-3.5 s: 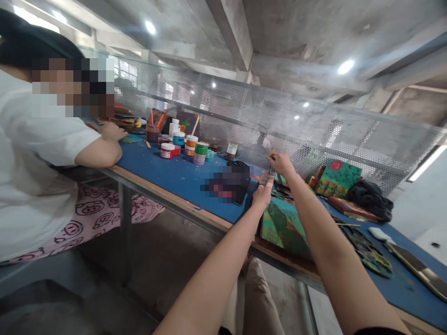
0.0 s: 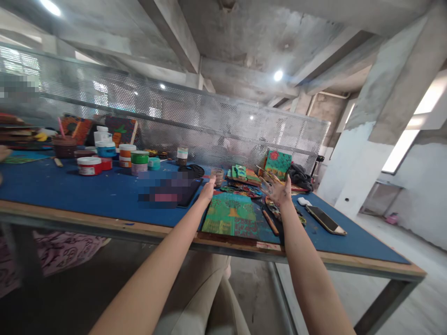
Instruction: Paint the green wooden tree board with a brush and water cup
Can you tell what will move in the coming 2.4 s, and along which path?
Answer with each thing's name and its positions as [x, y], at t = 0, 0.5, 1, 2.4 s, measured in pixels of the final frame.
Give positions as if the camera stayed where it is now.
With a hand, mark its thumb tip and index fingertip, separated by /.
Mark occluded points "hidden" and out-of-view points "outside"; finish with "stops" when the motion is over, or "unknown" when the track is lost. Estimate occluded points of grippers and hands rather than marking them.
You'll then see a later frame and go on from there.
thin yellow paintbrush: [268, 182] [269, 180] [268, 176] [267, 164]
right hand: [286, 175]/[272, 173] [284, 175]/[269, 175] [283, 173]/[272, 171] [287, 172]/[277, 163]

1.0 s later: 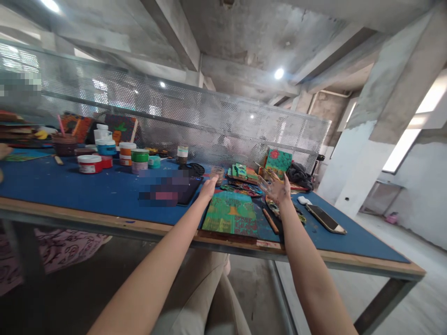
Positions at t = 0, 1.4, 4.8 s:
thin yellow paintbrush: [267, 175] [267, 163] [266, 167]
right hand: [283, 172]/[272, 170] [287, 171]/[277, 161] [284, 175]/[273, 170]

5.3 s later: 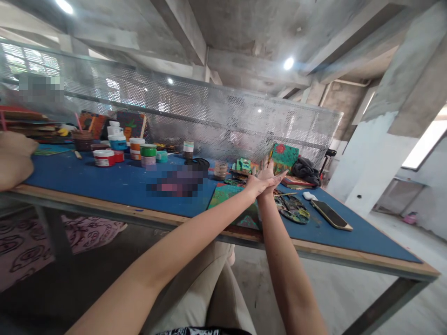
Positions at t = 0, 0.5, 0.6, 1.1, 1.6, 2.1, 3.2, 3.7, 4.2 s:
thin yellow paintbrush: [269, 159] [270, 157] [270, 157] [272, 153] [268, 155] [249, 164] [239, 175] stops
left hand: [289, 172]/[277, 159] [290, 176]/[272, 160] [281, 187]/[274, 176] [271, 182]/[267, 183] unknown

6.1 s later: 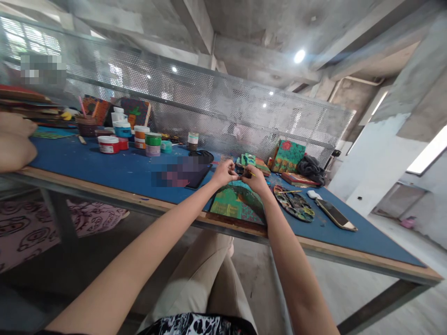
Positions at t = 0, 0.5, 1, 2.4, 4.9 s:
thin yellow paintbrush: [241, 175] [240, 174] [241, 174] [245, 171] [258, 177]
left hand: [239, 179]/[233, 170] [239, 178]/[231, 169] [239, 177]/[231, 169] [239, 173]/[231, 168] [229, 167]/[225, 176]
right hand: [242, 177]/[246, 176] [242, 177]/[246, 175] [242, 176]/[247, 175] [247, 171]/[252, 170] [266, 163]/[260, 172]

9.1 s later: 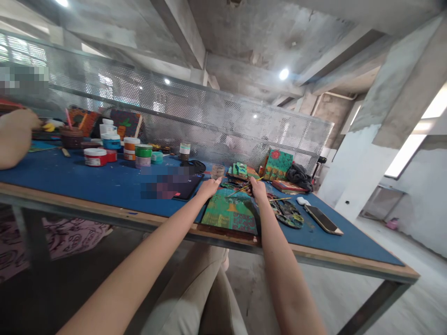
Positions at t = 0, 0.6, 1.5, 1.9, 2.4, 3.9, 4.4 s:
clear plastic water cup: [217, 172] [217, 172] [217, 172] [217, 172] [217, 173] [211, 177] [211, 179]
thin yellow paintbrush: [246, 188] [245, 188] [235, 196] [243, 186] [246, 172] [223, 166] [223, 167]
left hand: [222, 179]/[218, 188] [222, 178]/[218, 189] [223, 179]/[218, 188] [223, 178]/[218, 188] [219, 178]/[216, 184] [201, 172]/[211, 172] [197, 172]/[208, 172]
right hand: [251, 177]/[251, 183] [250, 175]/[250, 183] [238, 176]/[239, 188] [252, 170]/[250, 180] [246, 170]/[243, 170] [218, 164]/[221, 162] [217, 164]/[220, 161]

